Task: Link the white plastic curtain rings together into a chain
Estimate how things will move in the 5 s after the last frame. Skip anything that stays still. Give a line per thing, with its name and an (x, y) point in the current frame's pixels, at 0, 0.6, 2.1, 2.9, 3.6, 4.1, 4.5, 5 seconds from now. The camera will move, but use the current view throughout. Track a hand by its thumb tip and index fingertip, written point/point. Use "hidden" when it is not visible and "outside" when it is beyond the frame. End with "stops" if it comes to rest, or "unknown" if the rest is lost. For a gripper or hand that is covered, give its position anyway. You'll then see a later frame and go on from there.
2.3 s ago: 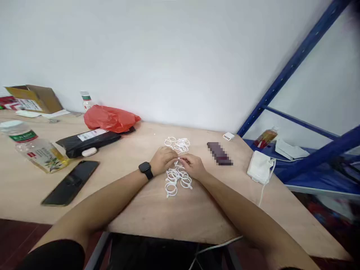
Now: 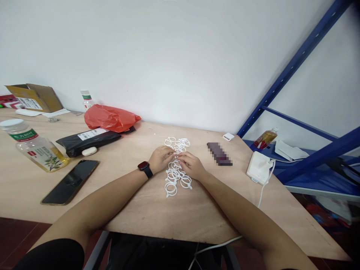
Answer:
white plastic curtain ring: hidden hidden hidden (171, 150) (177, 155) (176, 154) (176, 154) hidden
left hand: (175, 154)/(175, 154) (175, 154)/(176, 155) (176, 155)/(177, 154) (167, 150)/(167, 150) (175, 157)/(174, 158) (177, 159)/(178, 150) (177, 159)/(178, 150) (172, 154)/(173, 150)
right hand: (180, 161)/(175, 159) (184, 156)/(179, 153) (182, 159)/(178, 151) (184, 159)/(179, 154) (182, 158)/(181, 156) (181, 156)/(180, 156) (181, 156)/(180, 157) (181, 159)/(180, 160)

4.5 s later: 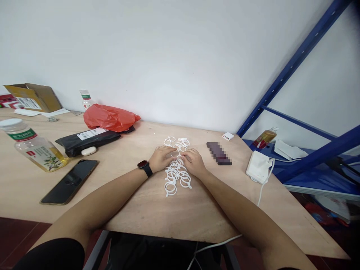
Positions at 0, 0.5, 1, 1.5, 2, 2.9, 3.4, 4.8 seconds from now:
left hand: (177, 159)/(178, 150) (172, 153)/(173, 150) (172, 152)/(175, 150) (172, 151)/(174, 151) (172, 151)/(173, 152) (171, 149)/(172, 145) (177, 158)/(175, 158) (176, 157)/(177, 156)
right hand: (181, 156)/(180, 157) (181, 159)/(179, 160) (182, 156)/(179, 154) (185, 156)/(182, 149) (184, 156)/(180, 153) (180, 158)/(175, 154) (182, 155)/(182, 149) (183, 154)/(180, 151)

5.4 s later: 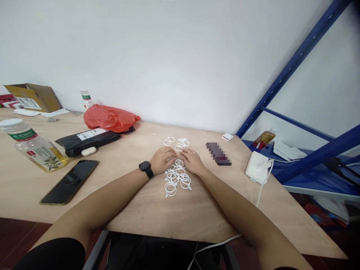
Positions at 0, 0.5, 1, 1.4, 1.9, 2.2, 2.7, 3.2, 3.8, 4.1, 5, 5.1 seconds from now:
white plastic curtain ring: hidden (181, 152) (178, 152) (179, 154) (178, 158) (178, 159) hidden hidden hidden hidden hidden hidden
white plastic curtain ring: hidden hidden hidden hidden (180, 146) (180, 146) (180, 146) (183, 149) (177, 153) (177, 155) (177, 159) (177, 159)
left hand: (176, 158)/(177, 158) (177, 158)/(178, 158) (177, 158)/(177, 158) (176, 156)/(176, 152) (177, 159)/(178, 157) (177, 159)/(178, 158) (177, 158)/(179, 158) (176, 157)/(178, 156) (175, 154)/(177, 149) (175, 155)/(178, 153) (179, 163)/(181, 154) (179, 163)/(181, 154)
right hand: (181, 156)/(179, 152) (181, 157)/(183, 155) (182, 157)/(177, 152) (182, 155)/(180, 154) (180, 157)/(178, 155) (179, 158)/(178, 159) (186, 152)/(183, 146) (183, 156)/(181, 149) (178, 160)/(175, 160) (181, 158)/(178, 154) (181, 158)/(179, 159) (181, 158)/(179, 159)

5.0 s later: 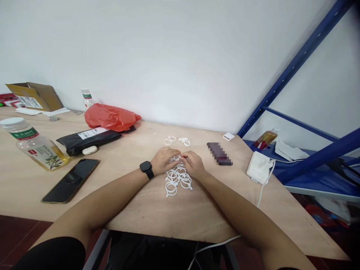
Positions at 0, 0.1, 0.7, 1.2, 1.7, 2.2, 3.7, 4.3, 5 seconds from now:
white plastic curtain ring: (187, 143) (187, 143) (187, 143) (185, 140) (189, 145) (179, 150) hidden hidden hidden
left hand: (180, 162)/(182, 153) (179, 162)/(182, 154) (181, 168)/(181, 162) (182, 166)/(181, 162) (181, 163)/(180, 162) (178, 155)/(178, 150) (176, 154)/(178, 154) (175, 153)/(176, 150) (177, 155)/(177, 155)
right hand: (181, 158)/(180, 158) (181, 158)/(180, 158) (191, 147)/(188, 143) (189, 145)/(183, 140) (191, 146)/(190, 145) (181, 151)/(180, 150) (188, 149)/(183, 148) (184, 150)/(182, 150) (185, 150)/(182, 148)

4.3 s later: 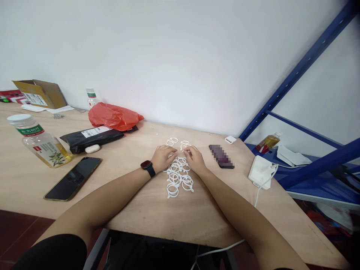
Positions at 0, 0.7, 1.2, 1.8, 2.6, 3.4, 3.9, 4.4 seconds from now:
white plastic curtain ring: (185, 143) (185, 143) (185, 143) (187, 150) (185, 152) (182, 152) (181, 156) (183, 156)
left hand: (177, 155)/(177, 152) (179, 157)/(178, 156) (178, 156)/(177, 157) (179, 158)/(176, 160) (179, 158)/(176, 160) (178, 156)/(179, 152) (180, 159)/(179, 156) (179, 157)/(177, 158)
right hand: (185, 151)/(183, 152) (186, 151)/(184, 149) (188, 154)/(185, 148) (189, 153)/(189, 148) (192, 147)/(188, 145) (188, 152)/(184, 150) (184, 152)/(181, 149) (188, 152)/(184, 150)

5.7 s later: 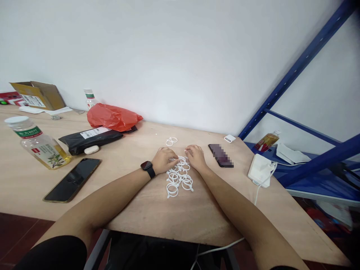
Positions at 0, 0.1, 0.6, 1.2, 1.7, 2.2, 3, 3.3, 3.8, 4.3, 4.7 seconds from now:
white plastic curtain ring: (173, 140) (173, 140) (173, 140) (173, 140) (172, 142) (178, 147) (175, 153) (177, 152) (176, 155) (175, 156) (184, 152)
left hand: (180, 160)/(178, 160) (179, 159)/(178, 157) (178, 157)/(177, 157) (177, 157)/(177, 157) (178, 157)/(177, 158) (177, 152)/(177, 146) (174, 150)/(175, 151) (176, 153)/(178, 151) (175, 153)/(176, 153) stops
right hand: (186, 150)/(185, 150) (187, 149)/(185, 148) (180, 155)/(176, 155) (182, 147)/(180, 149) (173, 144)/(175, 144) (182, 149)/(181, 149) (176, 155)/(175, 152) (179, 152)/(177, 150) (178, 153)/(176, 153) (177, 153)/(175, 154) (188, 147)/(185, 146)

